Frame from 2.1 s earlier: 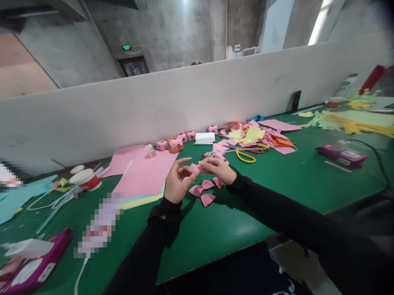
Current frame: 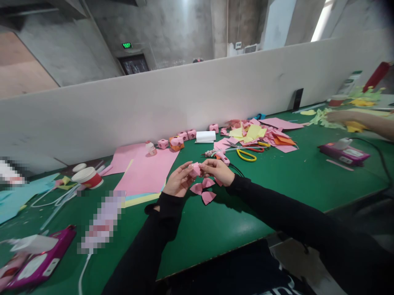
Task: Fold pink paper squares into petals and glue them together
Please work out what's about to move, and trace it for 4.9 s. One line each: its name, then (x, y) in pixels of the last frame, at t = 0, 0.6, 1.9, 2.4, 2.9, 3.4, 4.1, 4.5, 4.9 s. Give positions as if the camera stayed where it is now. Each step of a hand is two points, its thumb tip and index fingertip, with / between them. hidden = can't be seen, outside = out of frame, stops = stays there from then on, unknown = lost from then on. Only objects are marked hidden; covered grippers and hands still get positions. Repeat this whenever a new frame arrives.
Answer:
right hand: (199, 165)/(202, 170) (200, 162)/(202, 170) (198, 165)/(201, 171) (196, 169)/(201, 171) (198, 167)/(200, 170) (198, 170)/(201, 173) (197, 170)/(195, 162) (198, 170)/(194, 168) (197, 172)/(195, 170)

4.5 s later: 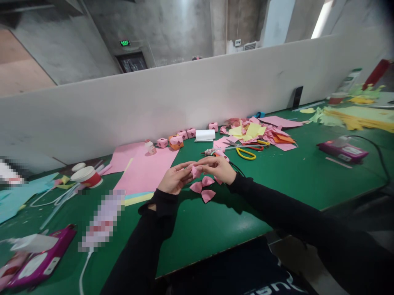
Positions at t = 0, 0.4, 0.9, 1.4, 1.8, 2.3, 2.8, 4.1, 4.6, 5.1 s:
pink paper petal cluster: (196, 171) (197, 172) (196, 170) (197, 171) (196, 171) (197, 166) (193, 171) (181, 167) stops
pink hot glue gun: (219, 153) (219, 153) (219, 153) (219, 153) (219, 153) (219, 153) (219, 153) (218, 145) (207, 154) (206, 155)
left hand: (195, 167)/(195, 163) (196, 167)/(195, 164) (194, 166)/(192, 163) (196, 168)/(194, 163) (196, 168)/(194, 163) (193, 163)/(194, 164) (198, 173)/(193, 166) (180, 169)/(177, 160) stops
right hand: (198, 168)/(193, 166) (197, 171)/(194, 169) (199, 160)/(198, 167) (196, 171)/(194, 170) (197, 170)/(195, 169) (199, 168)/(199, 169) (198, 175)/(198, 176) (215, 154)/(221, 148) (209, 161)/(213, 159) (209, 162)/(212, 160)

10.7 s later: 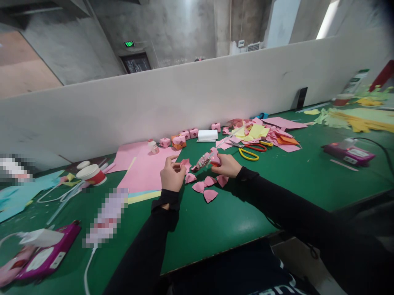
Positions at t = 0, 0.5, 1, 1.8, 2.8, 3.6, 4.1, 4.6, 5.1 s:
pink paper petal cluster: (185, 166) (186, 165) (186, 165) (191, 167) (184, 165) (193, 165) (194, 166) (196, 168) (198, 168)
pink hot glue gun: (209, 158) (212, 153) (211, 155) (214, 150) (224, 153) (227, 157) stops
left hand: (183, 167)/(179, 158) (185, 166)/(182, 155) (184, 166)/(182, 155) (190, 168)/(186, 160) (183, 165)/(179, 158) (193, 166)/(189, 158) (195, 167)/(190, 159) (196, 168)/(192, 159) (198, 168)/(193, 159)
right hand: (213, 167)/(216, 165) (214, 162)/(218, 161) (214, 164)/(217, 162) (212, 158)/(216, 159) (225, 158)/(233, 154) (200, 166)/(199, 166) (200, 168)/(199, 169) (198, 169)/(200, 172) (199, 169)/(204, 173)

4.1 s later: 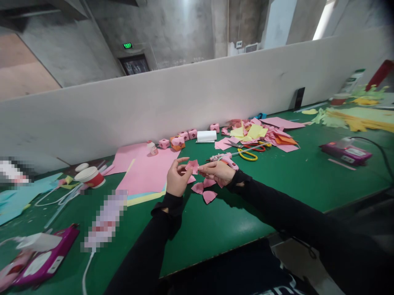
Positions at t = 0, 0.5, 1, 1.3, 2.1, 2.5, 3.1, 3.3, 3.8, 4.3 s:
right hand: (199, 169)/(198, 170) (197, 170)/(199, 173) (198, 170)/(203, 174) (198, 170)/(203, 175) (198, 168)/(205, 166) (198, 168)/(202, 167) (202, 160)/(201, 163) (197, 165)/(198, 168) (200, 164)/(203, 173) (207, 156)/(211, 168)

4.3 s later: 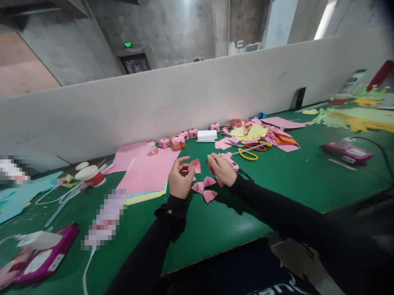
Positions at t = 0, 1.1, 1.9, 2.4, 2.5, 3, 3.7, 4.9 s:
pink paper petal cluster: (195, 166) (198, 168) (198, 170) (196, 169) (197, 169) (196, 169) (192, 166) (184, 166)
pink hot glue gun: (227, 157) (227, 157) (227, 157) (227, 157) (227, 157) (227, 157) (223, 158) (211, 153)
left hand: (195, 167)/(190, 159) (199, 168)/(194, 160) (198, 170)/(193, 160) (197, 169)/(191, 159) (197, 169)/(191, 160) (199, 168)/(193, 162) (192, 165)/(187, 161) (184, 163)/(180, 160)
right hand: (208, 156)/(211, 167) (200, 169)/(205, 175) (200, 167)/(200, 164) (199, 172)/(202, 174) (199, 172)/(203, 174) (199, 169)/(202, 176) (219, 163)/(230, 158) (211, 161)/(217, 160)

